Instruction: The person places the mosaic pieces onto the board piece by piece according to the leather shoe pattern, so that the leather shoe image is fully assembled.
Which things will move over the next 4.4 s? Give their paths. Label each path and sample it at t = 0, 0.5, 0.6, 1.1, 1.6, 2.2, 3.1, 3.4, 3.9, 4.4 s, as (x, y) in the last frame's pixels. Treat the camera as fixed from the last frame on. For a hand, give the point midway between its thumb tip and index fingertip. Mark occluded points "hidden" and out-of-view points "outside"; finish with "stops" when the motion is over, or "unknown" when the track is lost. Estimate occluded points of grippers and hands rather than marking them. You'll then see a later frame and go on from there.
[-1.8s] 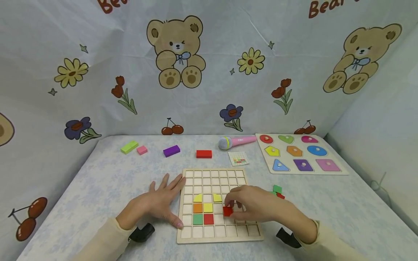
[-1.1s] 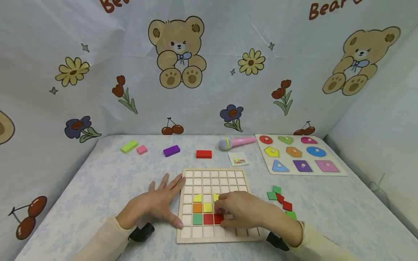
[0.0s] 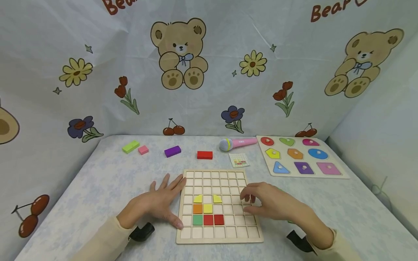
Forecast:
bright green square mosaic tile: (292, 218) (292, 218) (292, 218) (292, 218) (292, 218) (291, 217) (260, 214) (236, 215) (229, 219) (230, 219)
right hand: (245, 207) (261, 197) (263, 198) (272, 200) (278, 200) (293, 223) (262, 219) (239, 220) (229, 223) (244, 202)

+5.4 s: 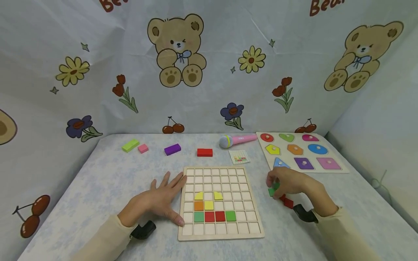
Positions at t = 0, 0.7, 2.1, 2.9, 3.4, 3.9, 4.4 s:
teal green square mosaic tile: (272, 191) (267, 188) (242, 214) stops
right hand: (274, 195) (269, 192) (242, 218) (241, 220) (242, 220) (242, 217) (250, 203)

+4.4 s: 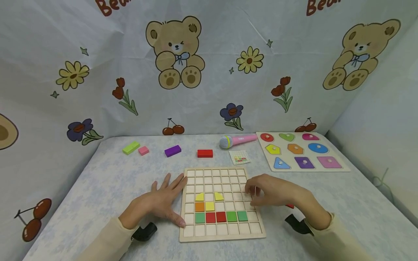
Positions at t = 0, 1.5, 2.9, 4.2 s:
teal green square mosaic tile: hidden (279, 185) (220, 202) (220, 206)
right hand: (251, 203) (280, 188) (222, 205) (273, 198)

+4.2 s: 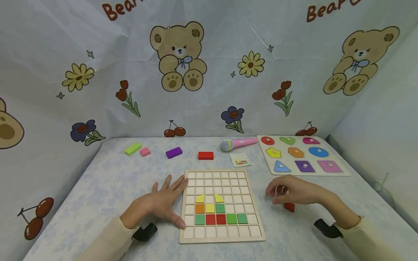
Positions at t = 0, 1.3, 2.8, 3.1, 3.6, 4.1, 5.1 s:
red square mosaic tile: (289, 207) (291, 204) (230, 208) stops
red trapezoid mosaic tile: (281, 197) (281, 197) (281, 197) (281, 196) (280, 196) (279, 195) (272, 183)
right hand: (273, 200) (292, 203) (232, 207) (240, 205) (272, 196) (280, 198) (271, 186)

